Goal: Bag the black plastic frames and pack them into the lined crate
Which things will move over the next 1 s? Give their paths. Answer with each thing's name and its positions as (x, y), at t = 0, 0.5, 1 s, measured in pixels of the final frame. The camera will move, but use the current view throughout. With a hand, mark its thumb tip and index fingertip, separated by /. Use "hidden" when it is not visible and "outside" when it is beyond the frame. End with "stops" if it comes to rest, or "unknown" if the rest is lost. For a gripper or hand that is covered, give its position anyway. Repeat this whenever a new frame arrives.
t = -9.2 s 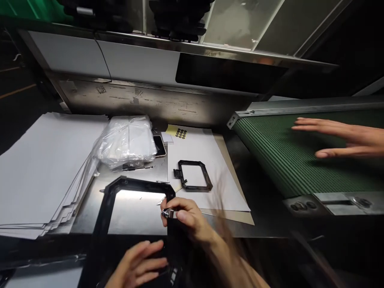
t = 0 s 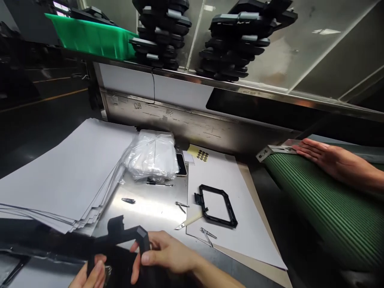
black plastic frame: (118, 254) (99, 279) outside
clear plastic bag: hidden (131, 162) (71, 247)
right hand: (139, 243)/(136, 252) (122, 180)/(125, 179) outside

